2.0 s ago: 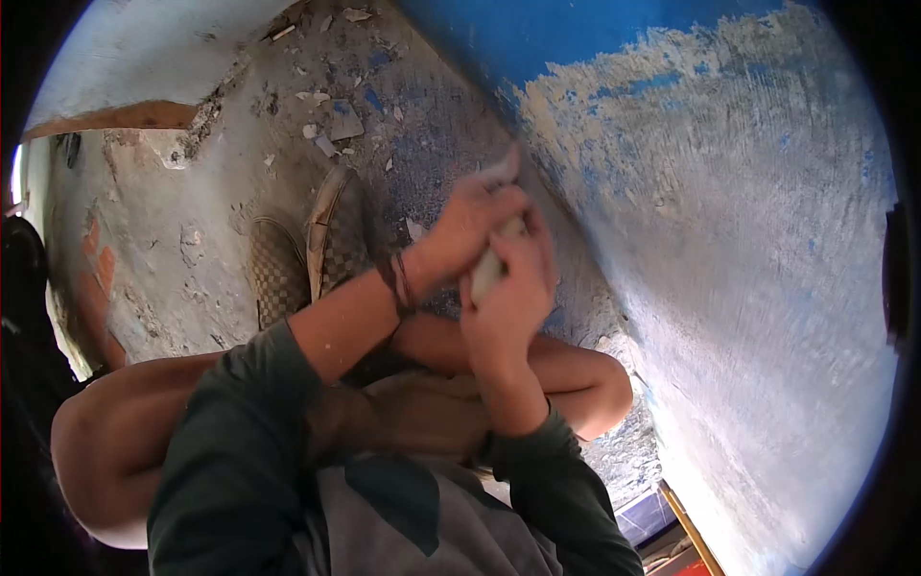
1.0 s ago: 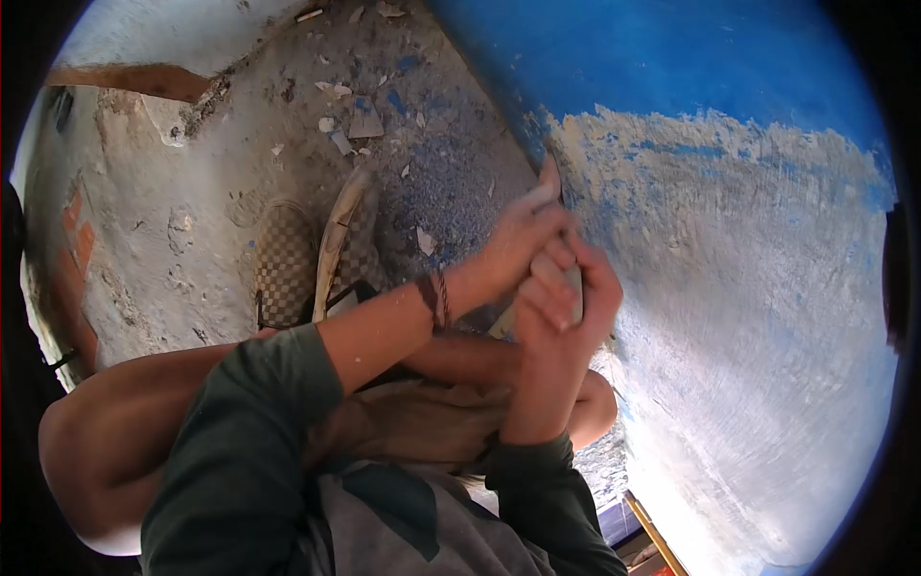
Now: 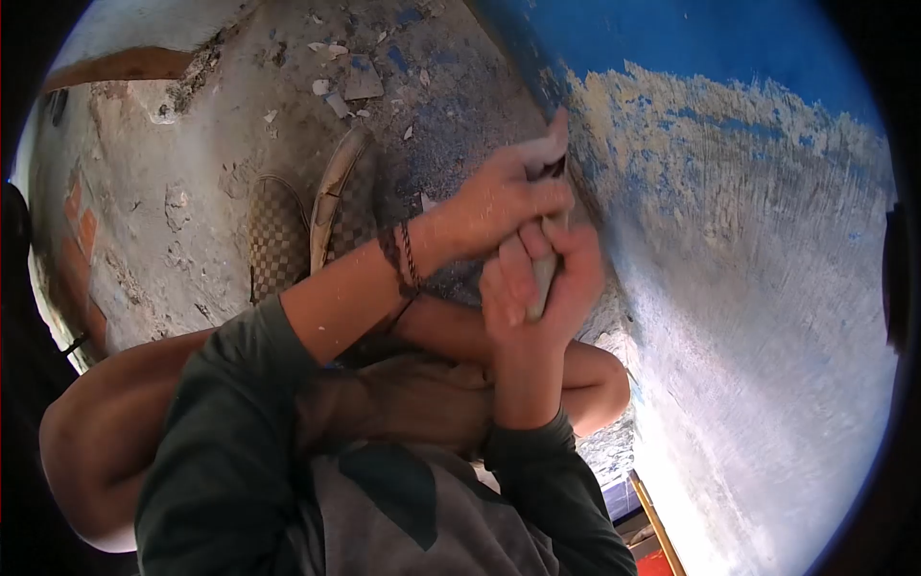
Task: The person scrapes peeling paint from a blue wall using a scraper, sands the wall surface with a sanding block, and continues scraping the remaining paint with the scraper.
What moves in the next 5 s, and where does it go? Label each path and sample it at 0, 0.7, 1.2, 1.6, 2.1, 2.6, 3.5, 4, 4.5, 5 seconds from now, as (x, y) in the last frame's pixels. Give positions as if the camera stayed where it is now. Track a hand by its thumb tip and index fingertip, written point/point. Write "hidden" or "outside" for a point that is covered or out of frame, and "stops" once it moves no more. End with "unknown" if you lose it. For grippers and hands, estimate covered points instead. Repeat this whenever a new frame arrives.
metal scraper with pale handle: (554, 209) (520, 170) (508, 173) (514, 192) (553, 203) (582, 217) (557, 214) (544, 227) (547, 189) (521, 157)
left hand: (565, 165)/(576, 145) (542, 148)/(551, 142) (532, 144)/(543, 136) (526, 181)/(534, 165) (568, 169)/(580, 156) (609, 204)/(589, 195) (569, 176)/(585, 145) (551, 212)/(542, 150) (550, 186)/(546, 132) (532, 169)/(527, 128)
right hand: (559, 203)/(550, 217) (521, 169)/(520, 176) (496, 167)/(490, 169) (505, 173)/(490, 175) (547, 196)/(537, 220) (594, 233)/(576, 258) (554, 213)/(542, 226) (541, 231)/(530, 232) (545, 204)/(528, 204) (523, 184)/(522, 177)

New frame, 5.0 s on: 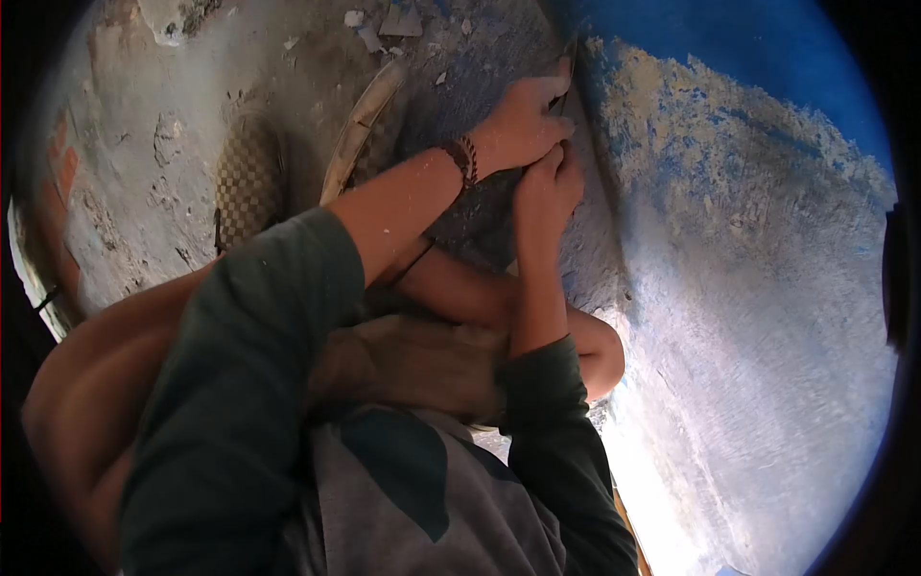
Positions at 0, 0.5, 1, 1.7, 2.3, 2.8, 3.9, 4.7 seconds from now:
metal scraper with pale handle: (558, 122) (571, 128) (570, 116) (563, 117) (610, 187) (586, 205) (614, 156) (636, 160)
left hand: (569, 136)/(565, 95) (580, 124)/(591, 77) (572, 115)/(586, 76) (573, 114)/(588, 89) (615, 168)/(622, 152) (627, 225)/(630, 204) (603, 195)/(584, 202) (624, 211)/(639, 201)
right hand: (560, 148)/(553, 142) (568, 149)/(564, 142) (565, 138)/(559, 132) (556, 140)/(549, 138) (607, 227)/(603, 192) (558, 191)/(573, 186) (541, 167)/(543, 167) (590, 191)/(600, 204)

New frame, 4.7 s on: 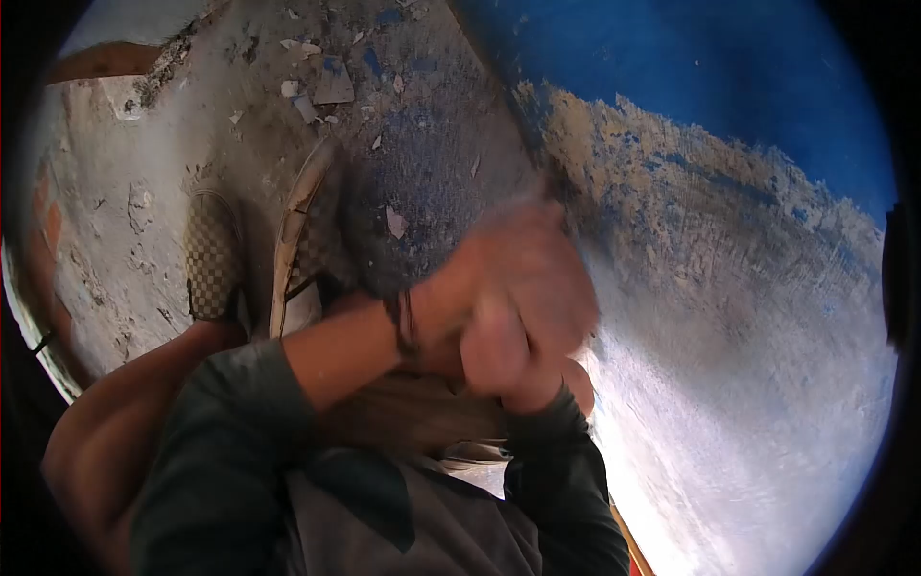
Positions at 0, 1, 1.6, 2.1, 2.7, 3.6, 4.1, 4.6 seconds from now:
metal scraper with pale handle: (550, 230) (531, 202) (496, 134) (490, 132) (488, 119) (504, 141) (497, 119) (490, 116)
left hand: (548, 277)/(565, 266) (538, 176)/(555, 166) (500, 138)/(519, 131) (507, 112)/(515, 126) (510, 115)/(518, 121) (513, 116)/(530, 120) (487, 93)/(504, 109) (485, 106)/(497, 115)
right hand: (481, 286)/(496, 295) (435, 266)/(450, 253) (425, 207)/(431, 194) (416, 210)/(424, 193) (415, 196)/(426, 179) (398, 226)/(405, 205) (422, 180)/(426, 172) (410, 174)/(419, 164)

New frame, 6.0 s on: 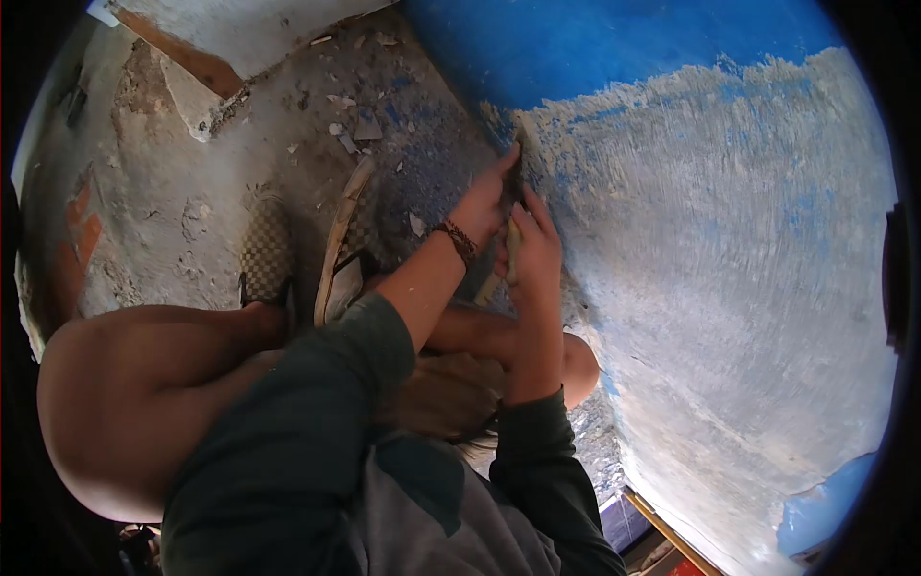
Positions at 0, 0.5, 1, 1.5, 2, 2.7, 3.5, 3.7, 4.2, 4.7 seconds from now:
metal scraper with pale handle: (514, 199) (501, 177) (497, 176) (491, 176) (498, 179) (511, 196) (499, 169) (496, 173) (493, 164) (533, 259)
left hand: (512, 143)/(528, 165) (501, 140)/(516, 163) (497, 141)/(510, 167) (500, 141)/(503, 165) (500, 143)/(510, 168) (510, 157)/(515, 172) (506, 128)/(502, 152) (505, 136)/(507, 157) (503, 128)/(503, 150) (490, 259)/(472, 235)
right hand: (519, 205)/(522, 186) (501, 188)/(505, 179) (499, 188)/(505, 180) (497, 187)/(502, 179) (501, 186)/(503, 180) (514, 190)/(518, 178) (499, 185)/(507, 173) (498, 185)/(508, 169) (498, 176)/(506, 162) (521, 270)/(535, 247)

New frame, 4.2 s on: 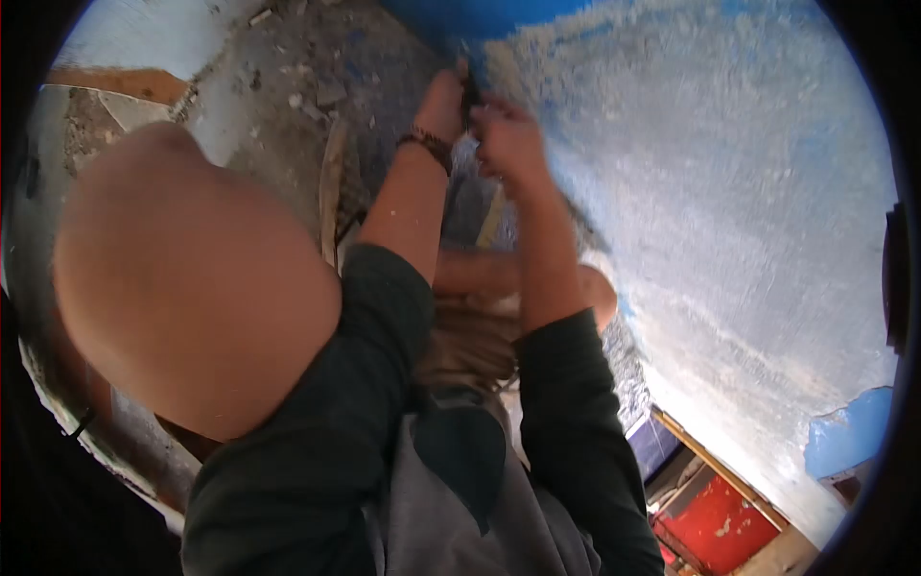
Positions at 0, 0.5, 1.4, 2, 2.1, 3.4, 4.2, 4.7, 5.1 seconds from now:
metal scraper with pale handle: (472, 101) (530, 192) (513, 167) (543, 176) (561, 167) (889, 267) stops
yellow and black sanding block: (478, 216) (498, 236) (685, 112) (843, 89) hidden hidden (714, 111) (579, 69) (756, 44)
left hand: (475, 62)/(480, 85) (486, 199)/(461, 177) (589, 69)/(606, 36) (672, 25)/outside (684, 14)/outside unknown
right hand: (480, 112)/(485, 97) (520, 206)/(531, 179) (505, 191)/(519, 164) (529, 198)/(546, 171) (552, 219)/(573, 195) (845, 251)/(862, 280) (847, 250)/(861, 275) (847, 250)/(865, 279) (845, 248)/(864, 283)

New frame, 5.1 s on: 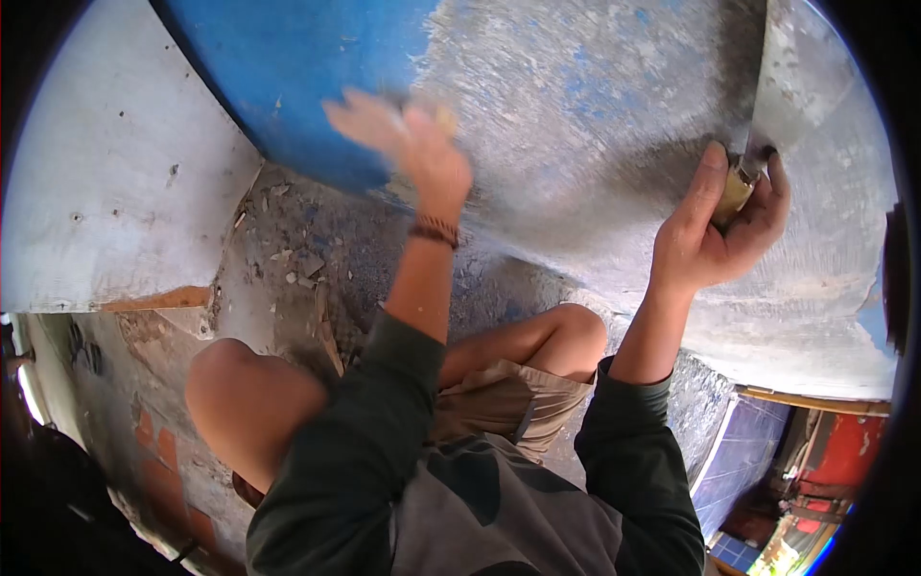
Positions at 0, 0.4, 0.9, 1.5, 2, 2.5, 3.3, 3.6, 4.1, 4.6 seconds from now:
metal scraper with pale handle: (774, 112) (778, 110) (785, 111) (778, 102) (768, 103) (768, 113) (737, 196) (735, 204) (730, 201) (766, 227)
yellow and black sanding block: (424, 122) (463, 176) (484, 205) (446, 188) (459, 161) outside (584, 161) outside (670, 28) (717, 76)
left hand: (413, 105)/(351, 100) (450, 165)/(407, 172) (446, 173)/(409, 183) (419, 178)/(400, 177) (426, 120)/(375, 134) outside (632, 162)/(624, 100) unknown
right hand: (711, 150)/(769, 157) (712, 150)/(774, 167) (715, 147)/(774, 160) (703, 153)/(762, 157) (702, 149)/(757, 154) (699, 157)/(753, 161) (684, 228)/(725, 230) (686, 235)/(724, 233) (683, 232)/(721, 231) (716, 252)/(750, 256)

